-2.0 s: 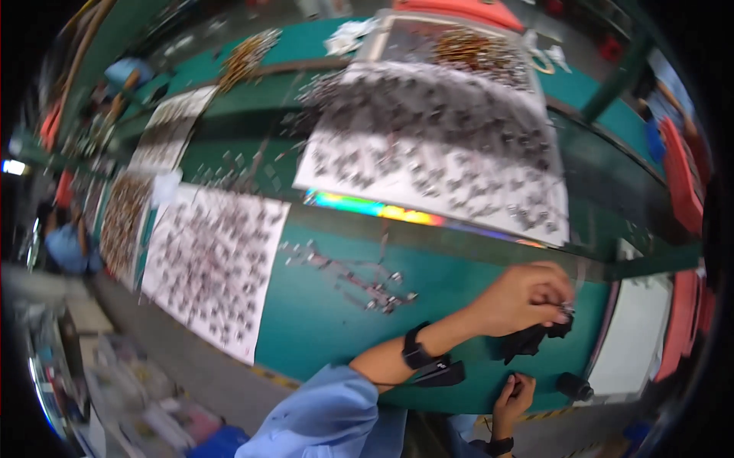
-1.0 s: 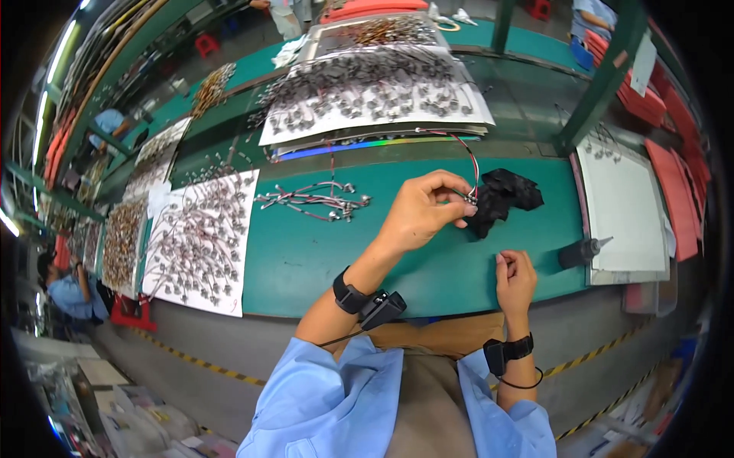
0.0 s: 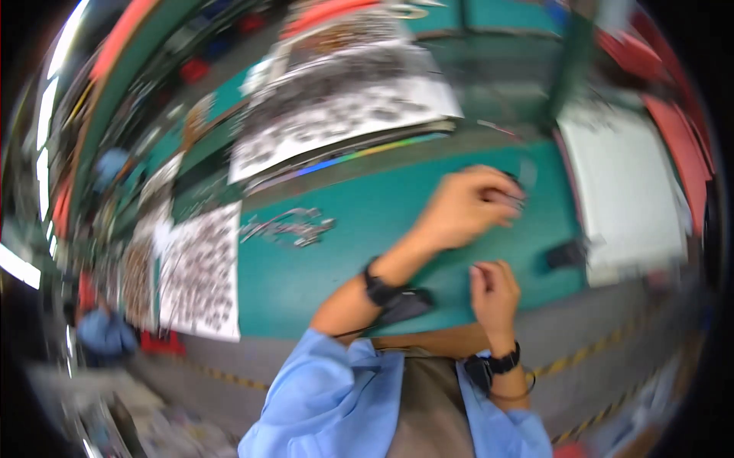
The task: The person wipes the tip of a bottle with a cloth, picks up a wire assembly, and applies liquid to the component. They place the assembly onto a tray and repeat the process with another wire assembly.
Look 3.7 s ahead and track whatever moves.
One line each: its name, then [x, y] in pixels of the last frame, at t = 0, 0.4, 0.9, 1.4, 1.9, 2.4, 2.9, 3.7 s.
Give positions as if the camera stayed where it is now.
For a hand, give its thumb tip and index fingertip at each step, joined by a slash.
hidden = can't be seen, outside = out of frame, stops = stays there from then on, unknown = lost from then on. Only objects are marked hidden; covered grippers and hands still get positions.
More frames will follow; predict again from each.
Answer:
red and white wire assembly: [529, 166] [549, 176] [552, 144] [568, 128] [628, 141] [632, 107] [627, 122] [645, 129]
left hand: [508, 213]/[513, 199] [531, 218]/[533, 208] [549, 196]/[550, 186] [563, 162]/[563, 149] [614, 168]/[614, 160] [623, 124]/[621, 118] [621, 131]/[618, 130] [504, 184]/[506, 185]
right hand: [480, 269]/[483, 268] [486, 265]/[488, 264] [484, 268]/[487, 266] [475, 271]/[481, 268] [471, 277]/[478, 275] [468, 282]/[474, 278] [476, 281]/[480, 277] [563, 303]/[526, 289]

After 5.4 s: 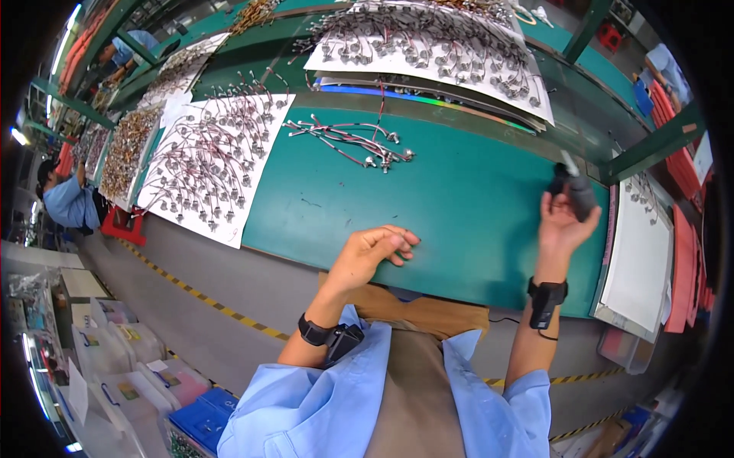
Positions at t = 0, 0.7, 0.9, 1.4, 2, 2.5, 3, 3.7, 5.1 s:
dark squeeze bottle with nozzle: [579, 194] [525, 153] [536, 153] [532, 151] [533, 153] [537, 136] [527, 144] [522, 149] [529, 180]
red and white wire assembly: hidden hidden [358, 129] [293, 80] [318, 115] [372, 111] [415, 112] [425, 124] [386, 176]
left hand: [398, 246]/[405, 247] [397, 141]/[391, 130] [401, 145]/[399, 135] [313, 81]/[308, 75] [335, 147]/[340, 143] [401, 122]/[405, 117] [438, 153]/[441, 145] [443, 161]/[446, 158] [384, 223]/[388, 216]
right hand: [596, 210]/[579, 190] [543, 152]/[518, 141] [552, 153]/[527, 142] [550, 150]/[523, 140] [551, 151]/[521, 140] [559, 133]/[534, 120] [548, 141]/[526, 130] [545, 145]/[520, 138] [551, 175]/[514, 173]

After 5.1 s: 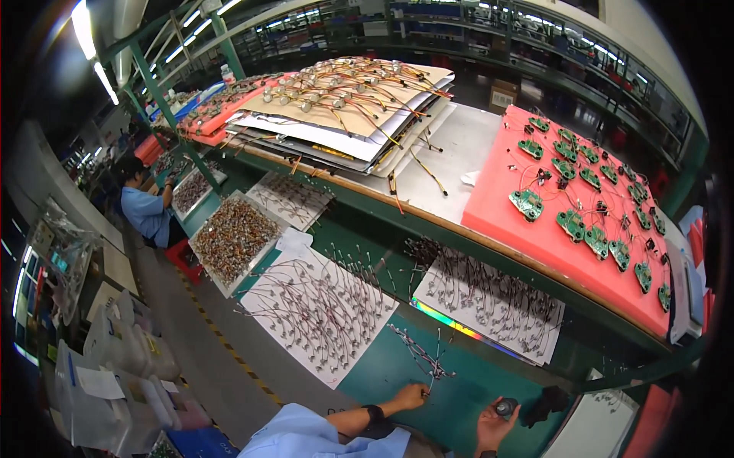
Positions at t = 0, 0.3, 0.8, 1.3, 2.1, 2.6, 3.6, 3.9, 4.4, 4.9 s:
dark squeeze bottle with nozzle: [506, 408] [504, 406] [505, 433] outside [515, 443] [529, 394] [515, 403] [514, 409] [518, 397] [567, 410]
red and white wire assembly: [435, 369] [424, 368] [416, 352] [412, 364] [455, 365] [478, 350] [471, 352] [471, 354] [471, 358] [465, 366]
left hand: [423, 396]/[427, 392] [421, 391]/[423, 387] [415, 390]/[415, 388] [409, 400]/[408, 397] [453, 390]/[456, 383] [474, 381]/[476, 374] [468, 385]/[472, 378] unknown
right hand: [521, 404]/[502, 399] [519, 403]/[503, 397] [520, 436]/[509, 428] outside [530, 451]/[521, 431] [541, 402]/[539, 381] [514, 413]/[530, 389] [512, 420]/[530, 395] [527, 408]/[531, 387] [574, 421]/[573, 403]

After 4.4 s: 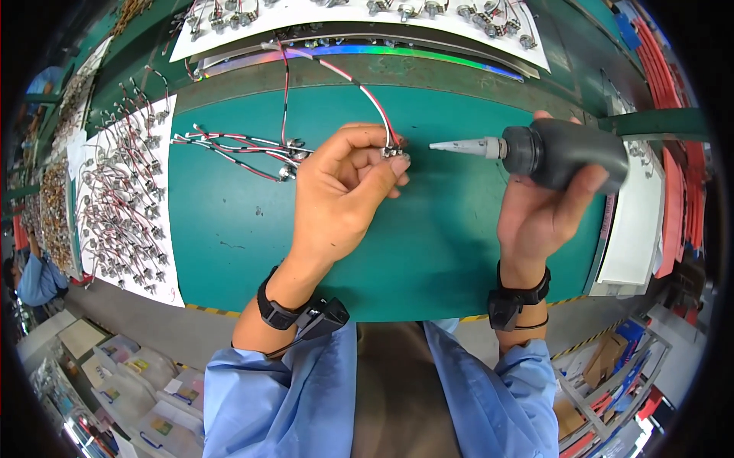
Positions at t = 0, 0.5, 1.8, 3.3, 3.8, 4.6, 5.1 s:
black cloth: [584, 162] [584, 162] [467, 156] [513, 143] stops
dark squeeze bottle with nozzle: [562, 155] [650, 179] [544, 115] [588, 138] [546, 133] [568, 215] [559, 220]
red and white wire assembly: [356, 82] [355, 112] [355, 112] [355, 112] [385, 86] [348, 100] [356, 100]
left hand: [400, 165]/[396, 141] [561, 178]/[561, 154] [446, 148]/[435, 130] [386, 164]/[353, 149] [395, 170]/[383, 159] [390, 184]/[390, 161] [391, 186]/[397, 164]
right hand: [611, 184]/[579, 119] [669, 207]/[656, 163] [551, 106]/[532, 106] [615, 139]/[590, 121] [580, 142]/[549, 101] [582, 273]/[594, 160] [556, 295]/[593, 162]

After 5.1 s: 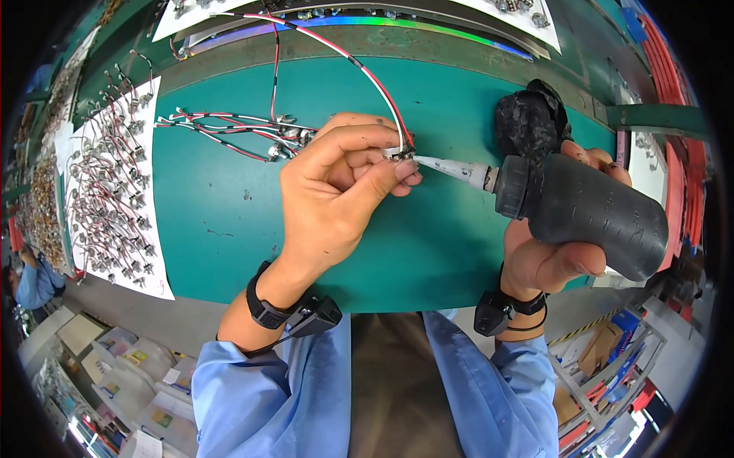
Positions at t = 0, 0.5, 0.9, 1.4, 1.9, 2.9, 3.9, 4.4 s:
dark squeeze bottle with nozzle: [583, 210] [586, 203] [583, 197] [587, 177] [579, 173] [578, 168] [582, 171] [589, 175]
red and white wire assembly: [353, 61] [354, 61] [362, 61] [384, 62] [389, 63] [377, 64] [367, 70] [380, 60]
right hand: [579, 295]/[616, 150] [594, 261]/[609, 140] [596, 251]/[605, 135] [622, 266]/[614, 145] [620, 217]/[594, 123] [621, 208]/[595, 122] [616, 211]/[593, 119] [582, 202]/[614, 130]

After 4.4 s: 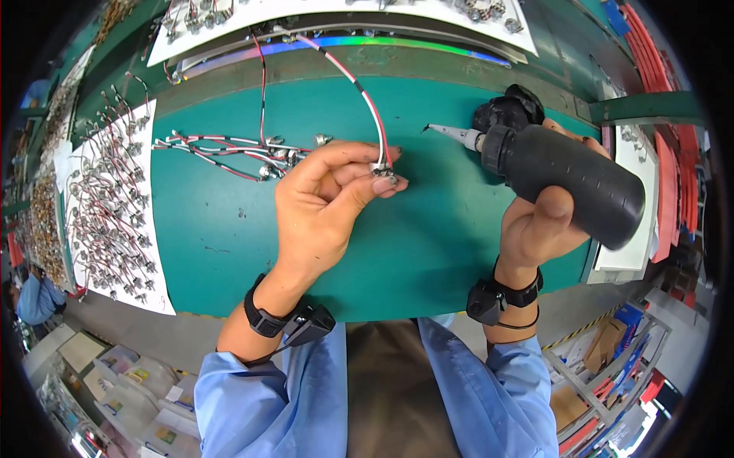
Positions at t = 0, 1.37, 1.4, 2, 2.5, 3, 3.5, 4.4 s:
black cloth: [506, 114] [506, 114] [506, 114] [534, 142] [550, 171] [567, 184] [608, 186] [608, 186]
dark squeeze bottle with nozzle: [562, 177] [565, 117] [567, 118] [582, 138] [579, 134] [587, 143] [597, 161] [604, 160]
red and white wire assembly: [357, 85] [362, 105] stops
left hand: [381, 183]/[380, 154] [477, 169]/[467, 143] [495, 167]/[488, 142] [502, 140]/[488, 126] [510, 153]/[497, 139] [513, 145]/[520, 135] [498, 142]/[505, 126] [380, 179]/[365, 159]
right hand: [553, 205]/[587, 130] [597, 132]/[573, 115] [598, 132]/[573, 115] [610, 139]/[589, 124] [599, 127]/[576, 126] [604, 133]/[581, 132] [618, 171]/[597, 155] [634, 178]/[613, 141]

